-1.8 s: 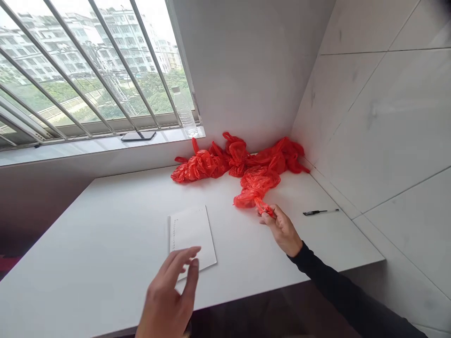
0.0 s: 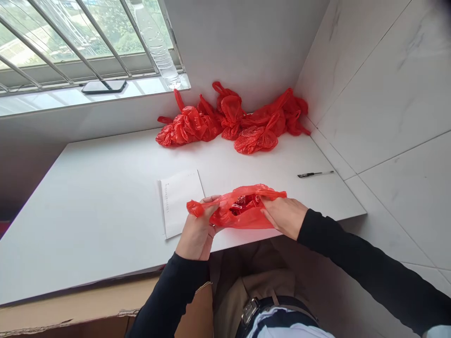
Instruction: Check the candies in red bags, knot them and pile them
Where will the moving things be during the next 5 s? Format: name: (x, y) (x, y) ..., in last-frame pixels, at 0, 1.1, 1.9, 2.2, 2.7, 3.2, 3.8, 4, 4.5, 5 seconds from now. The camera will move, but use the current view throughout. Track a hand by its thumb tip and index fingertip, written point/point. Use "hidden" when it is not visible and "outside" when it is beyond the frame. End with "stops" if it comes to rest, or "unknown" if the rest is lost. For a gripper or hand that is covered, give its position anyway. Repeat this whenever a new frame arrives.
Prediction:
left hand: (222, 200)/(220, 199) (223, 194)/(232, 196) (222, 189)/(231, 197) (220, 189)/(230, 194) (220, 188)/(228, 195) (221, 188)/(229, 194) (219, 188)/(226, 192) (219, 187)/(226, 191) stops
right hand: (267, 212)/(264, 209) (261, 198)/(261, 197) (250, 200)/(253, 198) (251, 205)/(248, 202) (252, 208)/(251, 204) (254, 208)/(247, 195) (264, 212)/(253, 207) (264, 213)/(248, 203) (264, 216)/(244, 203) (246, 202)/(251, 197)

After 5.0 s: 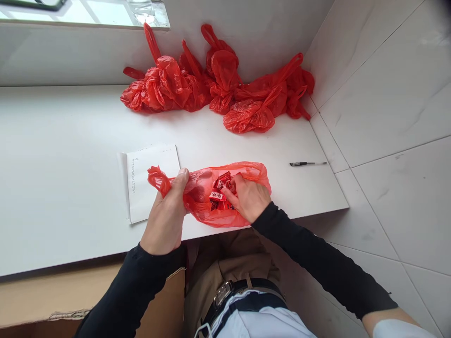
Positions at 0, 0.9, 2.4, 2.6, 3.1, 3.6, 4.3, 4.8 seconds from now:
red plastic bag of candies: (225, 195) (221, 200) (222, 200) (221, 200) (220, 199) (221, 202) (222, 206) (221, 206)
red and white wrapped candy: hidden hidden (221, 192) (224, 192) (222, 194) (223, 196) (211, 207) (220, 204)
right hand: (228, 191)/(235, 185) (237, 194)/(233, 191) (232, 189)/(230, 195) (236, 187)/(234, 196) (231, 188)/(228, 184) (230, 197)/(234, 200) (233, 203)/(229, 201) (231, 199)/(219, 196)

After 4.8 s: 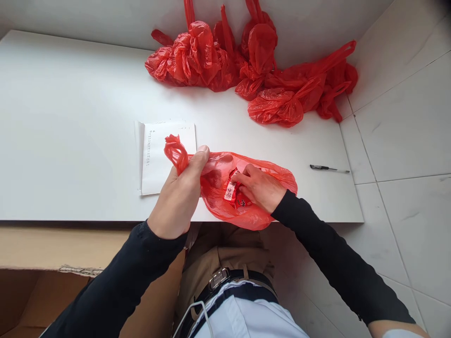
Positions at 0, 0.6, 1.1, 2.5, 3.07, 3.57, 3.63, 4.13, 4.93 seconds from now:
red and white wrapped candy: (230, 191) (230, 191) (238, 183) (239, 180) (237, 181) (235, 183) (234, 183) hidden hidden
right hand: (243, 187)/(231, 182) (245, 190)/(230, 184) (249, 178)/(242, 171) unknown

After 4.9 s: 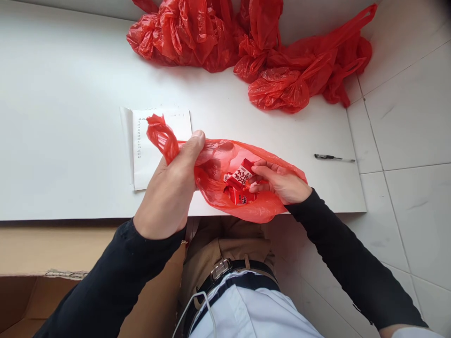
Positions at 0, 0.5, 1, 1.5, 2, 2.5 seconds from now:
red and white wrapped candy: (243, 174) (240, 174) (240, 174) (246, 182) stops

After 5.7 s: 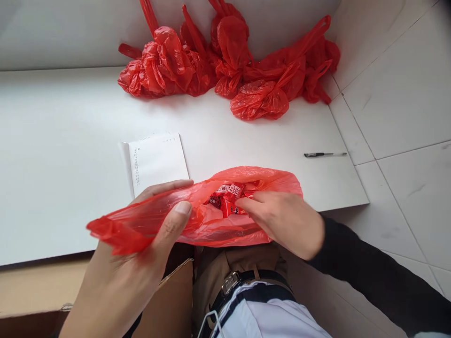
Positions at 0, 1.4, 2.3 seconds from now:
red plastic bag of candies: (227, 208) (245, 211) (264, 225)
left hand: (194, 205)/(195, 190) (220, 238)/(222, 221) (195, 199)/(195, 236)
right hand: (252, 210)/(243, 210) (277, 210)/(276, 211) (351, 199)/(351, 199)

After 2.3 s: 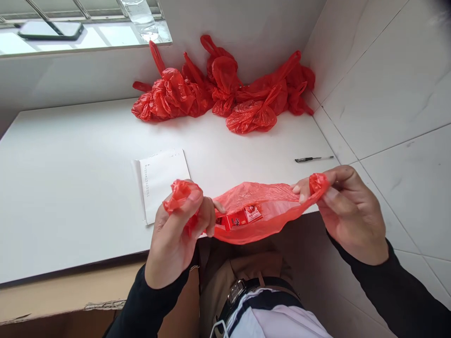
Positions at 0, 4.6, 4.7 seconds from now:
red plastic bag of candies: (252, 212) (238, 194) (238, 194)
black pen: (314, 159) (304, 164) (305, 161)
left hand: (201, 194)/(202, 219) (136, 209)/(132, 205) (144, 211)/(142, 206)
right hand: (319, 190)/(320, 190) (304, 167)/(307, 165) (296, 168)/(301, 164)

